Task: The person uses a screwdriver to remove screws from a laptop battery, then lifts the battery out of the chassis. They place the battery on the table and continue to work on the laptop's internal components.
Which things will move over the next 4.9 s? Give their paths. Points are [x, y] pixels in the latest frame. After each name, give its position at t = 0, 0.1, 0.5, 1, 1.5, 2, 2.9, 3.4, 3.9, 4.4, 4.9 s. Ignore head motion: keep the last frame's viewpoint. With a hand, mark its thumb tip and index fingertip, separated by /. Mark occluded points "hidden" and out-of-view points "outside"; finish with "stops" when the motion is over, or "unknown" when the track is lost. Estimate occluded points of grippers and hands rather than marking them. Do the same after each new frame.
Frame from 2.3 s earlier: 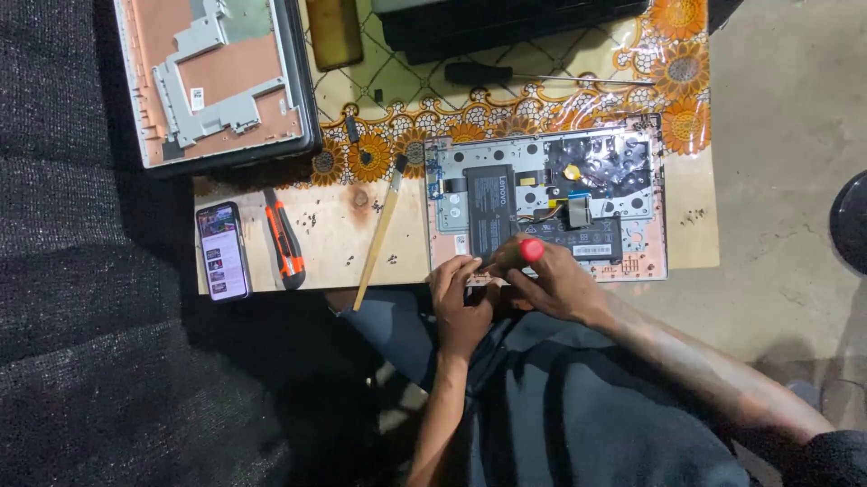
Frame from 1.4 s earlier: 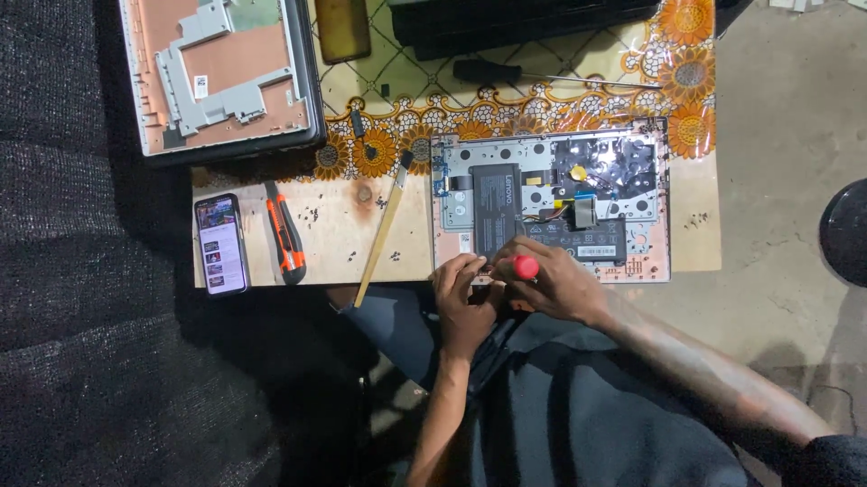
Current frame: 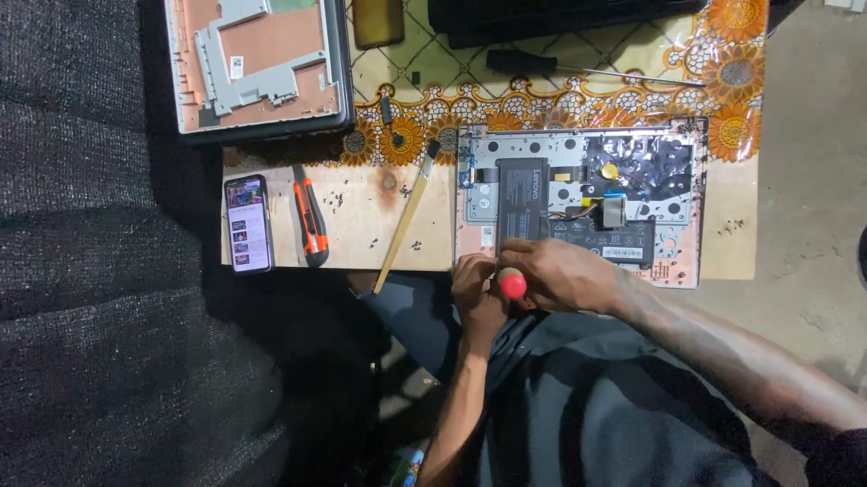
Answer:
red-capped screwdriver: [511, 281] [519, 275] [505, 270] [526, 264] stops
left hand: [505, 260]/[504, 276] [506, 259]/[507, 275] [498, 262]/[495, 275] [514, 286]/[494, 278] [266, 285]/[255, 290] [244, 268]/[220, 266] [246, 267]/[225, 267] [256, 266]/[230, 263] [262, 269]/[230, 266] [254, 266]/[228, 265] [239, 277]/[217, 271]
right hand: [509, 289]/[502, 279] [515, 290]/[517, 279] [499, 278]/[501, 260] [513, 269]/[510, 268] [519, 274]/[514, 270] [523, 274]/[515, 271] [525, 277]/[519, 270] stops

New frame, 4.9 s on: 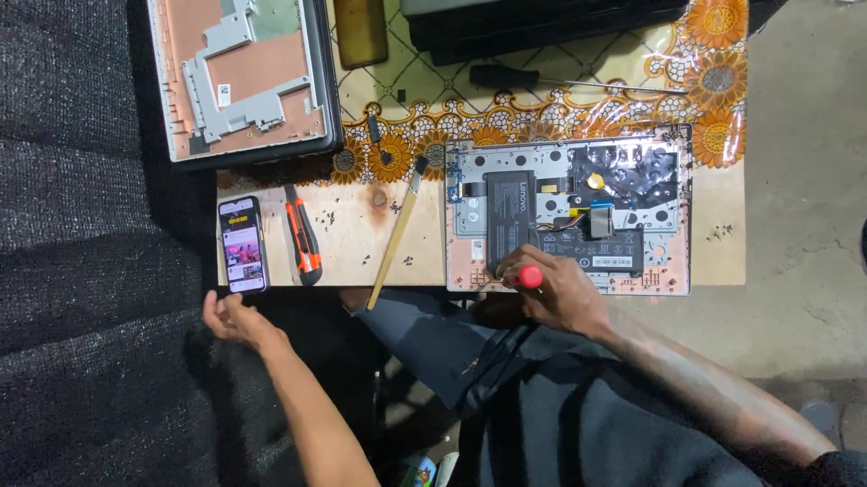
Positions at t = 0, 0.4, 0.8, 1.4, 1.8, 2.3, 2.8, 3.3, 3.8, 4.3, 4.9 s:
red-capped screwdriver: [519, 276] [520, 275] [518, 273] [520, 276] [519, 277] [514, 282] [490, 288] [488, 288] [502, 275] [511, 270] [501, 271]
left hand: [236, 297]/[214, 292] [229, 287]/[231, 260] [232, 283]/[223, 254] [235, 300]/[223, 275] [237, 303]/[226, 278] [285, 292]/[281, 279] [473, 313]/[487, 278] [510, 299]/[486, 292] [464, 307]/[465, 298] [494, 284]/[490, 295] [494, 282]/[498, 288]
right hand: [519, 292]/[510, 283] [519, 286]/[510, 281] [514, 281]/[511, 281] [515, 288]/[511, 285] [514, 290]/[509, 285] [509, 297]/[503, 282] [502, 295]/[494, 286] [480, 288]/[479, 283] [486, 291]/[489, 284] [485, 287]/[481, 282] [491, 288]/[485, 288]

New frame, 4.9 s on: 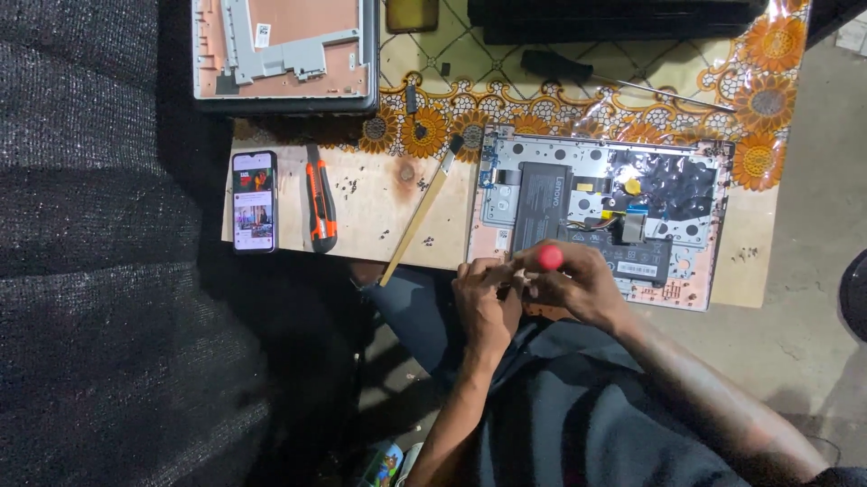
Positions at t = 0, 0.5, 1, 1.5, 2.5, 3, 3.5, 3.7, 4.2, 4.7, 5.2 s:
red-capped screwdriver: [535, 260] [528, 274] [550, 259] [572, 245] [592, 243] [586, 248] [620, 232] [644, 208] [597, 131] [567, 134] [540, 143]
left hand: [519, 272]/[522, 278] [520, 272]/[514, 285] [519, 279]/[515, 278] [518, 276]/[520, 263] [393, 257]/[391, 248] [377, 244]/[378, 238] [377, 242]/[377, 232] [377, 242]/[377, 233] [377, 238]/[372, 222] [516, 175]/[508, 146] [530, 172]/[528, 146]
right hand: [522, 276]/[517, 275] [518, 276]/[514, 278] [532, 265]/[528, 272] [538, 260]/[543, 260] [557, 251]/[559, 250] [551, 251]/[552, 251] [573, 214]/[572, 213] [585, 195]/[593, 195] [562, 146]/[564, 140] [547, 154]/[546, 138] [528, 154]/[524, 153]

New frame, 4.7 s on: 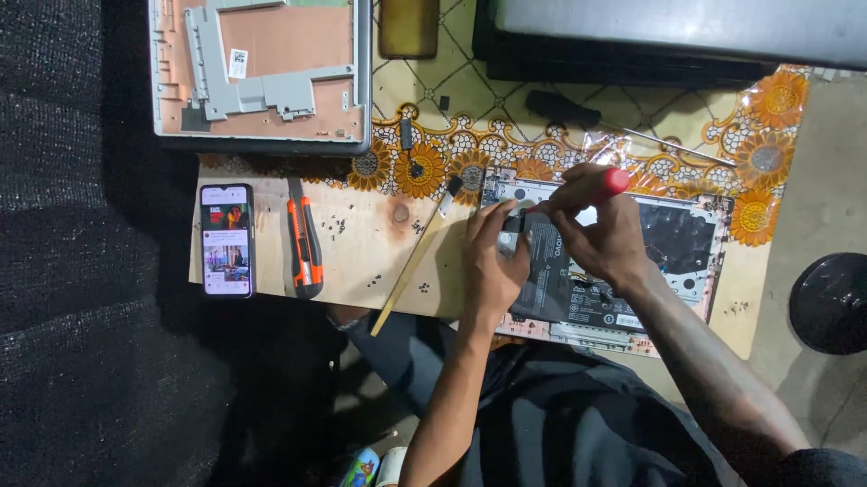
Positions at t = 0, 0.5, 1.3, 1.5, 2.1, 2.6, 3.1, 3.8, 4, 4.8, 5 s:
red-capped screwdriver: [580, 193] [553, 204] [552, 191] [547, 199] [547, 195] [579, 202] [541, 191] [545, 189] [556, 184] [572, 185] [577, 191]
left hand: [524, 232]/[517, 202] [537, 226]/[536, 199] [526, 209]/[528, 207] [528, 218]/[514, 205] [543, 217]/[519, 197] [526, 226]/[528, 215] [520, 230]/[526, 218] [517, 225]/[525, 214] stops
right hand: [556, 211]/[558, 198] [539, 213]/[535, 214] [546, 215]/[538, 208] [531, 213]/[533, 209] [534, 211]/[528, 210] [540, 211]/[534, 192] [530, 208]/[524, 202] [534, 207]/[530, 201] [538, 208]/[542, 190] [530, 208]/[534, 198] [541, 209]/[541, 193]

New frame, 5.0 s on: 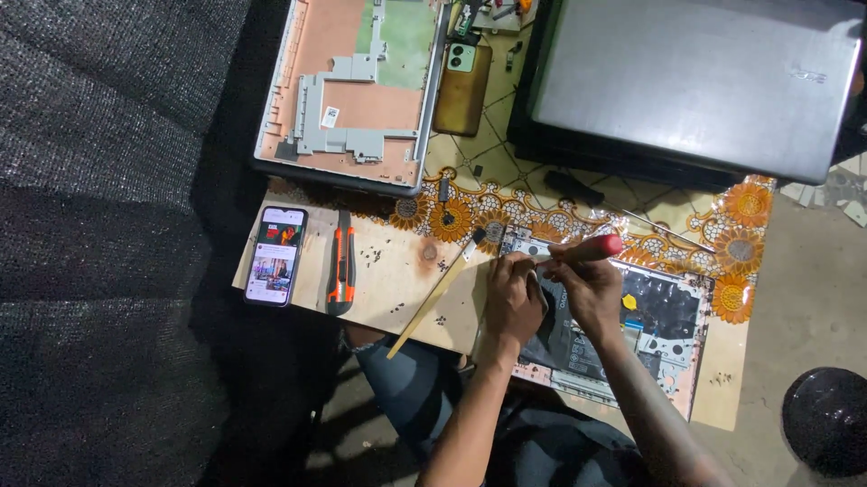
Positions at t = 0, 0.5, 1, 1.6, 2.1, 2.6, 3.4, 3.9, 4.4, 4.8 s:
red-capped screwdriver: [580, 253] [591, 246] [638, 244] [634, 249] [635, 249] [641, 250] [634, 248] [640, 252] [624, 262] [621, 259]
left hand: [527, 272]/[538, 267] [530, 273]/[539, 269] [511, 292]/[513, 285] [379, 319]/[383, 311] [380, 322]/[382, 308] [382, 314]/[384, 304] [382, 316]/[385, 313] [385, 314]/[387, 308] [377, 315]/[383, 307] [398, 315]/[408, 301]
right hand: [549, 264]/[550, 251] [562, 258]/[561, 245] [599, 256]/[599, 243] [602, 265]/[602, 256] [602, 264]/[605, 248] [610, 268]/[607, 259] [603, 264]/[603, 257] [613, 258]/[606, 252] [606, 266]/[603, 267] [604, 268]/[604, 265]

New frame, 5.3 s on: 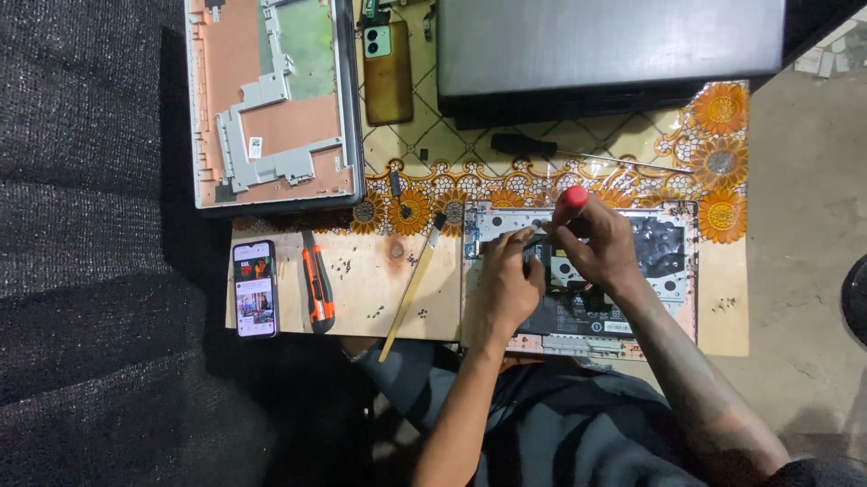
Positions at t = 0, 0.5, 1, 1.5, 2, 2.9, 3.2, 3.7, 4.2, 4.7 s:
left hand: [529, 256]/[534, 232] [537, 255]/[545, 230] [532, 241]/[543, 242] [540, 238]/[544, 242] [554, 236]/[548, 222] [548, 238]/[547, 231] [552, 239]/[545, 234] [552, 235]/[546, 234] [545, 240]/[540, 234] [550, 244]/[547, 233]
right hand: [552, 226]/[553, 225] [547, 226]/[537, 216] [549, 231]/[540, 221] [557, 240]/[544, 237] [563, 232]/[555, 229] [560, 228]/[550, 223] [559, 229]/[555, 221] [557, 230]/[556, 226] [564, 224]/[562, 224] [562, 228]/[559, 232]

